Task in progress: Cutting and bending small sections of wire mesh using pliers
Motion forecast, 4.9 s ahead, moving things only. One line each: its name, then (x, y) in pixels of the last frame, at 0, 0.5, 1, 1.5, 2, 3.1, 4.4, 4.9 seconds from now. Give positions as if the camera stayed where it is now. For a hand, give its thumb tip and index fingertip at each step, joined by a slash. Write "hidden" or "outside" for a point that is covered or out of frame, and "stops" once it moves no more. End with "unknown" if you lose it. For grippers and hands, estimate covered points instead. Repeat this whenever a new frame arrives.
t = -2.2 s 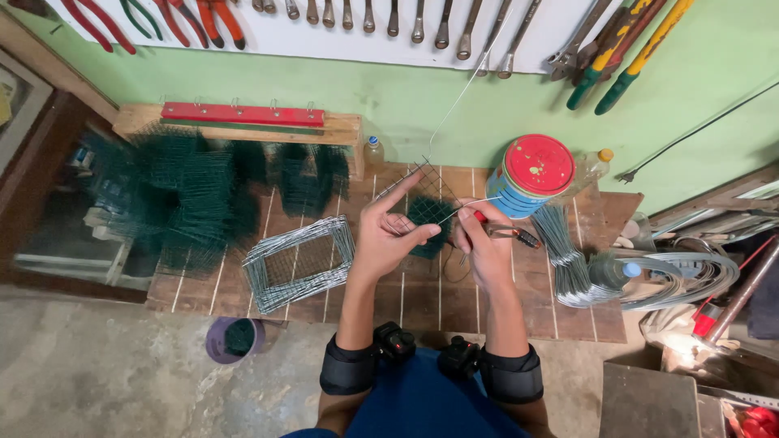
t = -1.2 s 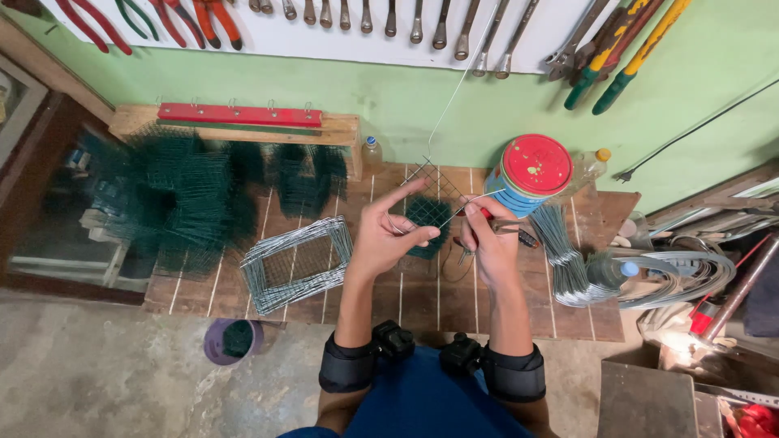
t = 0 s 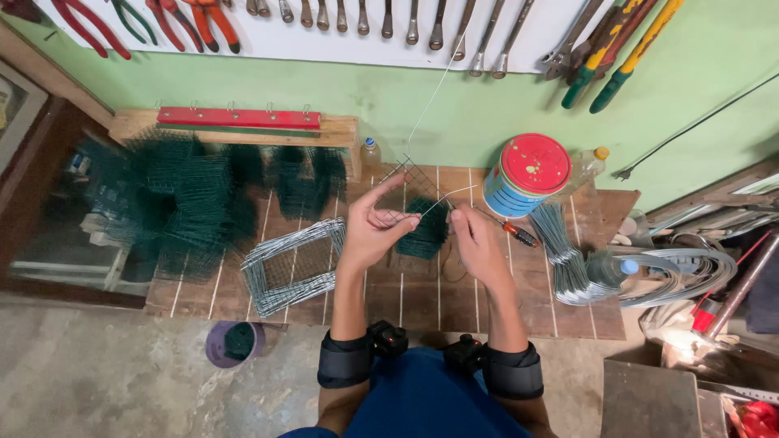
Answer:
small wire mesh piece: (409, 195) (406, 197) (410, 197) (410, 196) (408, 197) (423, 207) (420, 201) (415, 201)
long bent silver wire: (411, 137) (412, 141) (419, 142) (418, 142) (416, 143) (443, 155) (451, 166) (430, 151)
red-handled pliers: (460, 225) (455, 225) (461, 224) (460, 223) (461, 226) (473, 193) (455, 228) (454, 229)
left hand: (412, 221)/(402, 177) (409, 224)/(400, 181) (412, 225)/(406, 181) (412, 223)/(406, 179) (410, 227)/(401, 176) (415, 235)/(421, 185) (416, 214)/(422, 192) (415, 219)/(412, 184)
right hand: (457, 212)/(454, 224) (443, 216)/(441, 222) (450, 216)/(455, 222) (450, 217)/(450, 223) (447, 218)/(451, 222) (453, 220)/(467, 195) (457, 207)/(447, 227) (457, 211)/(449, 231)

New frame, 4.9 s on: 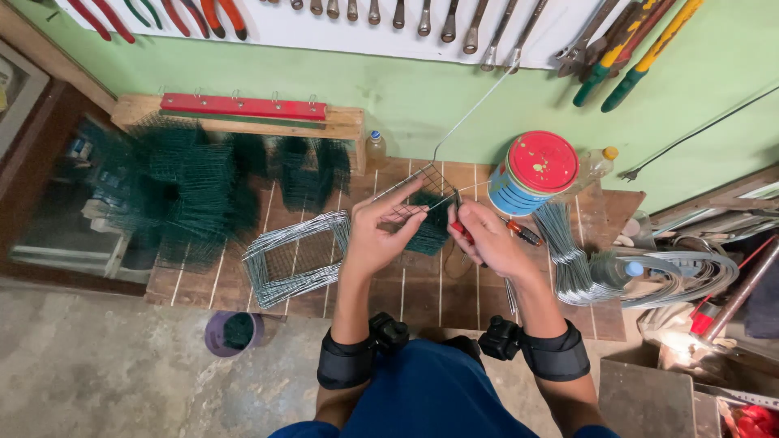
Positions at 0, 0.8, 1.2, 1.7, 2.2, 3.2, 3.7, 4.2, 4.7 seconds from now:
small wire mesh piece: (422, 195) (420, 195) (419, 199) (422, 206) (428, 214) (434, 212) (432, 195) (417, 177) (447, 188)
long bent silver wire: (439, 145) (425, 139) (427, 139) (436, 148) (447, 165) (457, 166) (440, 137) (413, 123) (425, 215)
red-handled pliers: (460, 225) (478, 221) (478, 226) (481, 233) (481, 230) (475, 201) (484, 197) (467, 213) (492, 203)
left hand: (421, 213)/(420, 177) (421, 229)/(412, 171) (420, 230)/(411, 174) (418, 243)/(418, 181) (424, 248)/(430, 188) (425, 245)/(435, 187) (422, 229)/(421, 170) (427, 208)/(402, 154) (415, 191)/(413, 167)
right hand: (463, 206)/(455, 227) (464, 224)/(472, 220) (463, 228)/(476, 229) (466, 238)/(476, 228) (466, 242)/(477, 221) (467, 237)/(463, 199) (460, 216)/(468, 173) (446, 206)/(446, 194) (476, 191)/(480, 196)

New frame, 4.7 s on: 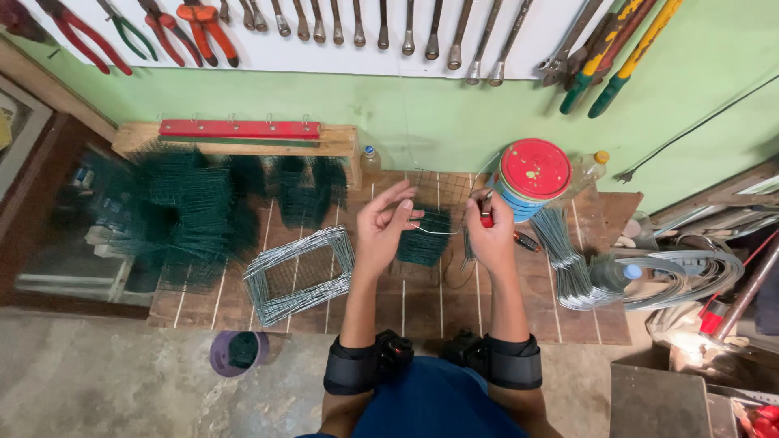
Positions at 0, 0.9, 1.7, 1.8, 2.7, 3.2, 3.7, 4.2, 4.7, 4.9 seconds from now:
small wire mesh piece: (441, 201) (463, 198) (448, 182) (446, 182) (444, 178) stops
long bent silver wire: (420, 227) (417, 213) (418, 211) (417, 211) (411, 207) (407, 206) stops
red-handled pliers: (486, 213) (504, 205) (503, 215) (502, 214) (493, 212) (486, 229) (480, 233) stops
left hand: (409, 205)/(406, 181) (440, 216)/(439, 203) (436, 212)/(434, 195) (435, 211)/(433, 194) (433, 207)/(437, 200) (426, 204)/(426, 191) stops
right hand: (469, 202)/(473, 207) (487, 192)/(481, 191) (480, 204)/(484, 188) (482, 203)/(484, 187) (477, 198)/(476, 178) (460, 219)/(463, 207) (466, 226)/(458, 209) (465, 228)/(458, 209) (459, 221)/(457, 209) (457, 219)/(457, 211)

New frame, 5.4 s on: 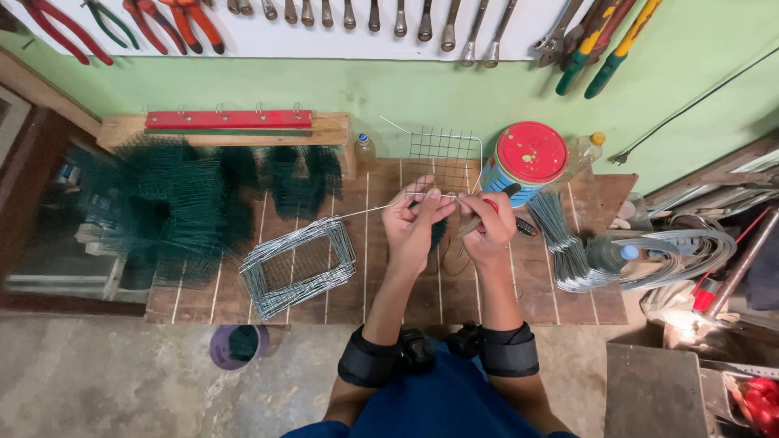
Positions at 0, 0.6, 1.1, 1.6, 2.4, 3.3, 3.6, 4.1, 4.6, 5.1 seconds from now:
small wire mesh piece: (442, 161) (436, 160) (427, 161) (421, 166) (405, 164) (412, 162) (418, 164) (424, 167) (428, 167) (431, 171)
long bent silver wire: (407, 198) (406, 196) (400, 198) (397, 204) (393, 209) (398, 209) stops
red-handled pliers: (480, 215) (481, 207) (472, 202) (468, 205) (449, 208) (453, 209) (460, 206) (471, 191) stops
left hand: (435, 192)/(433, 176) (429, 191)/(426, 178) (423, 192)/(419, 179) (429, 196)/(416, 179) (419, 194)/(408, 184) (425, 195)/(413, 183) (428, 196)/(418, 183) (430, 197)/(422, 184) (429, 197)/(424, 184) (432, 197)/(427, 188)
right hand: (460, 200)/(465, 196) (455, 200)/(453, 197) (449, 195)/(450, 194) (445, 197)/(444, 196) (439, 198)/(438, 192) (444, 199)/(443, 195) (447, 202)/(453, 198) (448, 200)/(462, 184) (446, 204)/(464, 189) (448, 205)/(465, 190)

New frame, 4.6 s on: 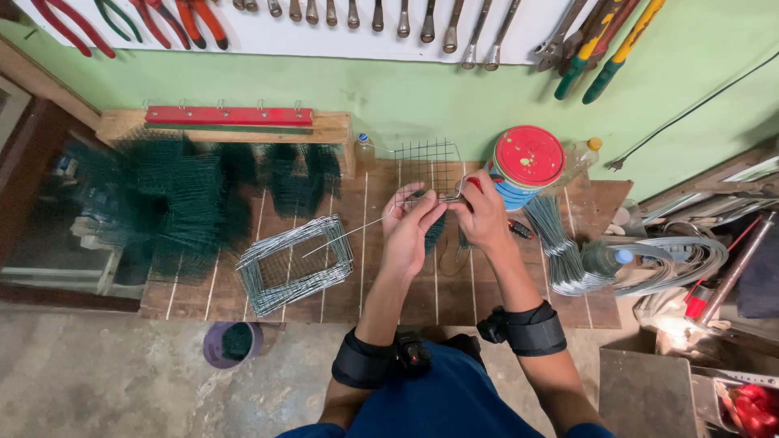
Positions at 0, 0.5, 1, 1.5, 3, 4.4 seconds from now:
red-handled pliers: (469, 191) (471, 189) (449, 218) (443, 230) (446, 237) (440, 232)
left hand: (427, 197)/(422, 184) (430, 198)/(425, 188) (424, 195)/(415, 187) (424, 197)/(413, 191) (432, 204)/(420, 203) (426, 202)/(413, 196)
right hand: (444, 204)/(461, 190) (446, 205)/(463, 192) (452, 203)/(447, 216) (450, 200)/(438, 227) (457, 207)/(437, 236) (449, 207)/(440, 236)

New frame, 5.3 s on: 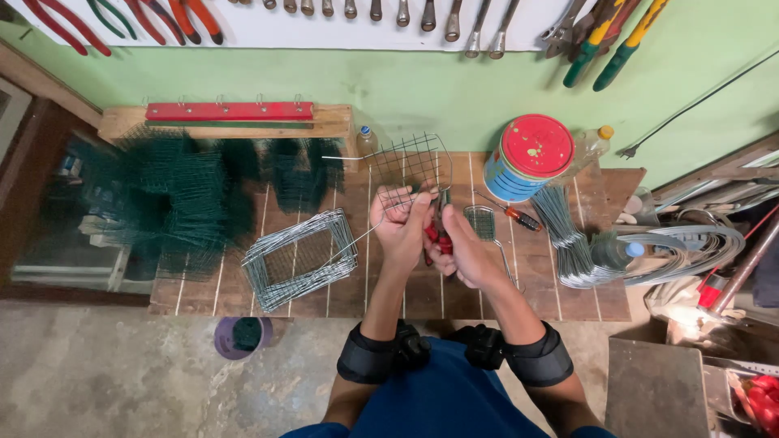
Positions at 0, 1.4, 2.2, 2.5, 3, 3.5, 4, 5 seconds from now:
red-handled pliers: (442, 230) (443, 236) (444, 233) (445, 225) (436, 234) (435, 235) (437, 230) (451, 206)
right hand: (452, 206)/(431, 230) (455, 206)/(437, 234) (455, 210)/(435, 230) (440, 213)/(423, 221) (439, 209)/(425, 225) (440, 207)/(431, 233) (447, 205)/(430, 229) (448, 214)/(435, 195)

